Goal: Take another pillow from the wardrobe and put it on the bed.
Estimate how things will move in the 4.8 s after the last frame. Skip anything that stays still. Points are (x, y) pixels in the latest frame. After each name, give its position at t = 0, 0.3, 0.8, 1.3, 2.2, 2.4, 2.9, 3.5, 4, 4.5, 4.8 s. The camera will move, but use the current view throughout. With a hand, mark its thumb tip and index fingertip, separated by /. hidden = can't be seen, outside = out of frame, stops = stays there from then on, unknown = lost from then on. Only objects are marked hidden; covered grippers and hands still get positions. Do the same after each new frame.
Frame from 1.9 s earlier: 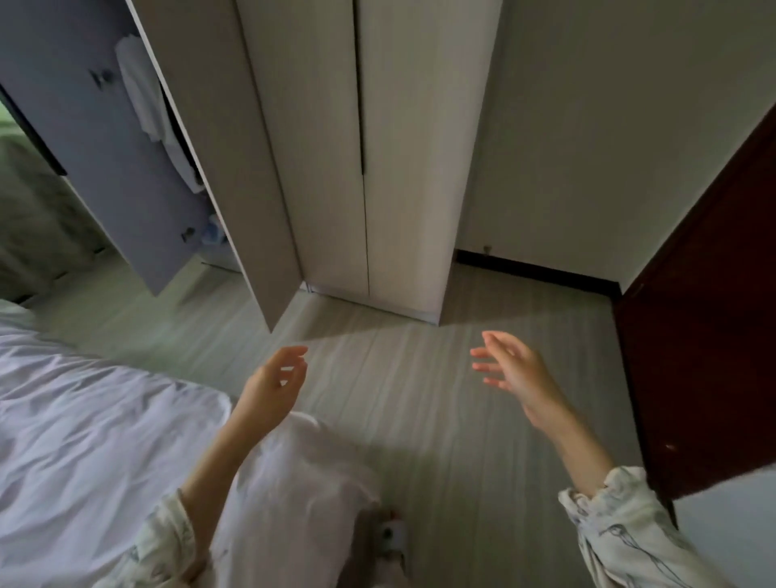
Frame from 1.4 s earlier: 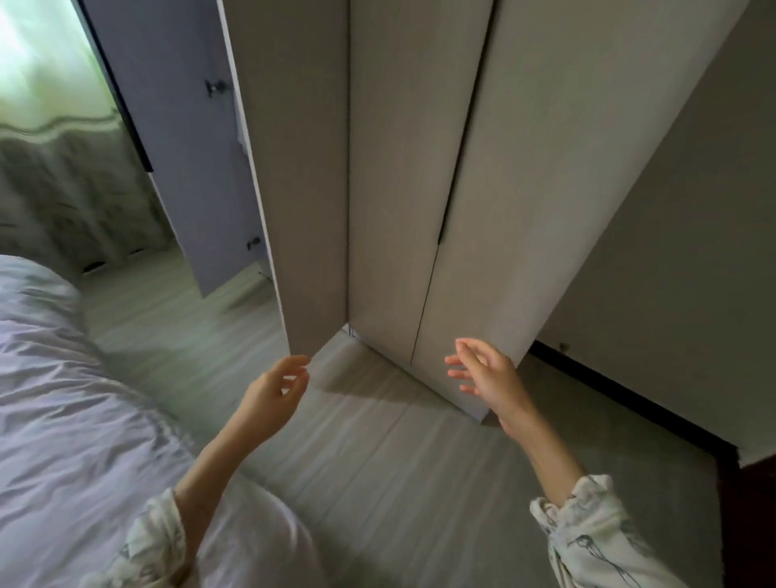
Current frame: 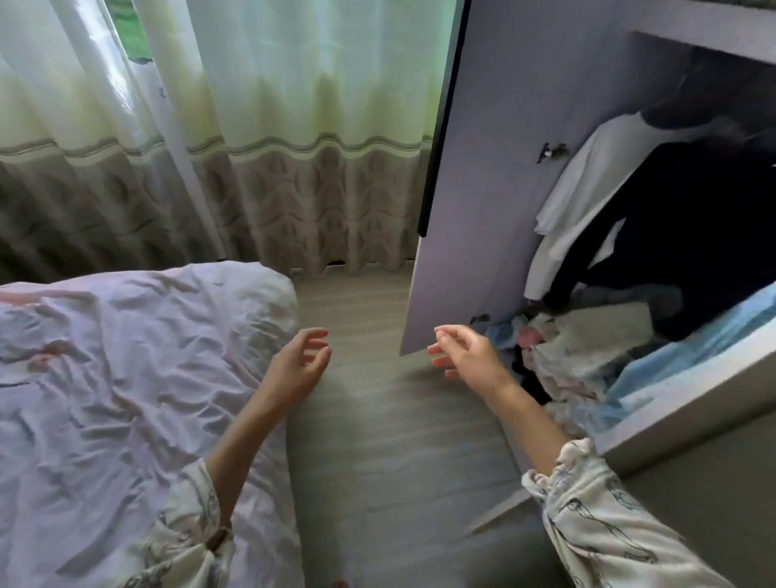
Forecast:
left hand: (328, 350)/(329, 333) (373, 255)/(375, 246) (504, 138)/(513, 132) (698, 36)/(721, 18) outside outside (741, 21)/outside outside outside outside outside
right hand: (438, 333)/(431, 332) (460, 246)/(455, 246) (578, 124)/(572, 127) outside outside outside outside outside outside (774, 65)/outside outside

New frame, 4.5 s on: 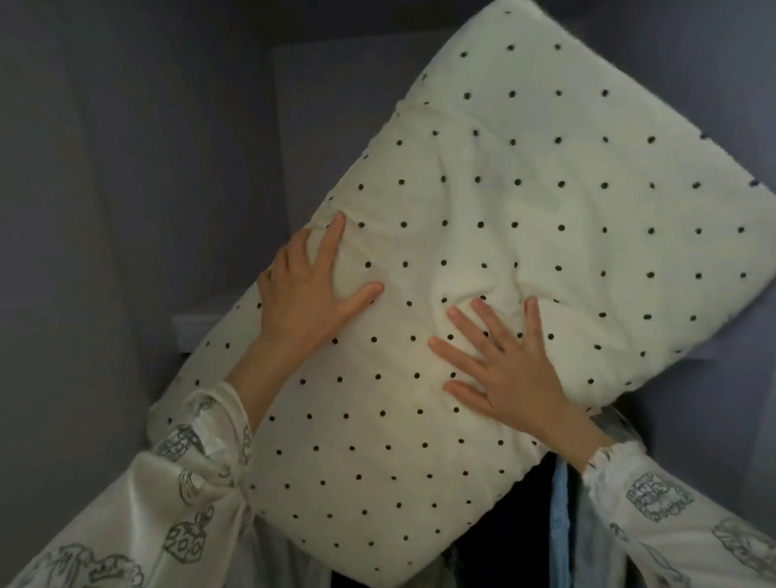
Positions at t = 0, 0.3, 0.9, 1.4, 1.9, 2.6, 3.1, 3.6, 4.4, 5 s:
cream polka-dot pillow: (461, 291) (452, 344) (445, 349) (439, 340) (464, 480) hidden hidden hidden hidden hidden
left hand: (379, 283)/(334, 213) (359, 315)/(294, 279) (362, 312)/(291, 269) (362, 325)/(295, 263) (373, 428)/(292, 353) unknown
right hand: (442, 374)/(431, 328) (459, 358)/(435, 311) (542, 329)/(632, 313) (543, 329)/(599, 329) (573, 401)/(621, 384) outside unknown

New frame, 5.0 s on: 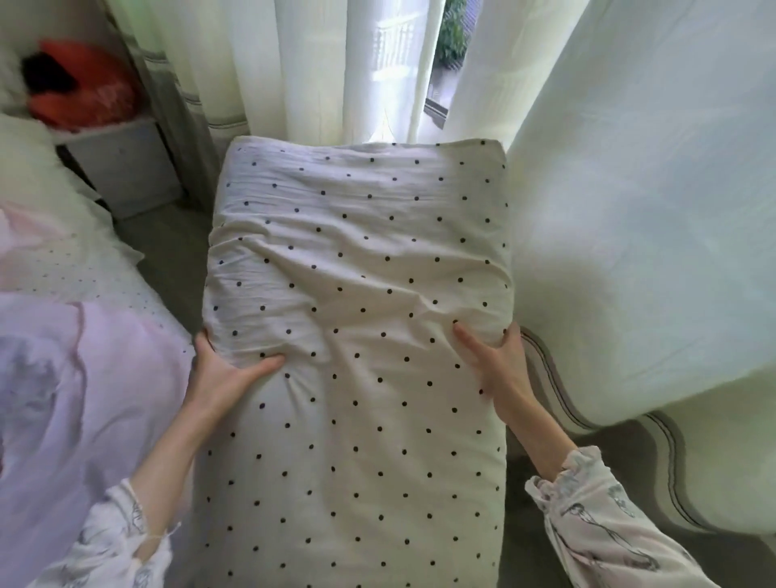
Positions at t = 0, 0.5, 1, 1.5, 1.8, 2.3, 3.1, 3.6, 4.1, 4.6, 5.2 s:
cream polka-dot pillow: (358, 370) (275, 280) (228, 217) (129, 164) (95, 136) (45, 77) outside outside outside outside outside
left hand: (285, 356)/(212, 316) (212, 291)/(110, 297) (168, 230)/(61, 259) (60, 169)/outside (28, 132)/outside outside outside outside outside outside outside
right hand: (454, 325)/(485, 312) (339, 222)/(359, 216) (260, 149)/(269, 153) (160, 105)/(182, 109) (126, 85)/(153, 91) (60, 32)/(76, 38) outside outside outside outside outside

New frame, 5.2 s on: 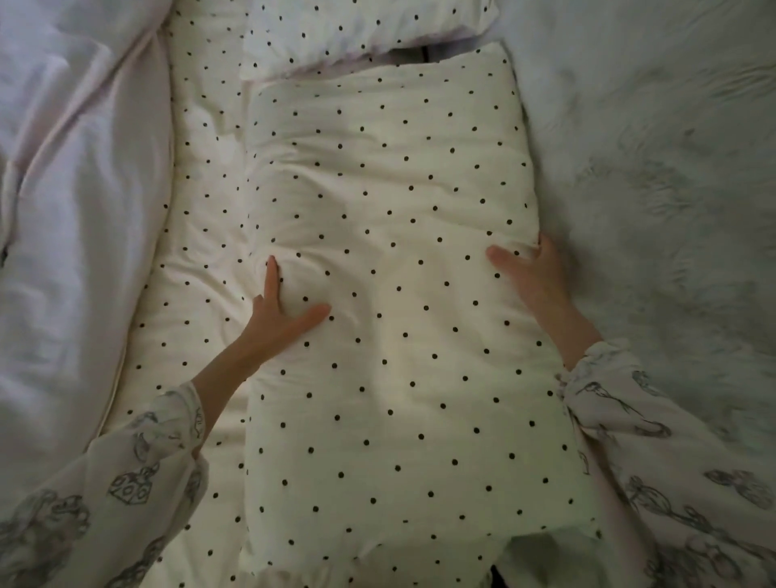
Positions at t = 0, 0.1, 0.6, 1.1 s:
left hand: (331, 305)/(271, 256) (330, 309)/(269, 262) (315, 418)/(270, 384) (315, 421)/(277, 362)
right hand: (485, 247)/(517, 236) (492, 259)/(521, 242) (504, 370)/(572, 363) (511, 391)/(573, 374)

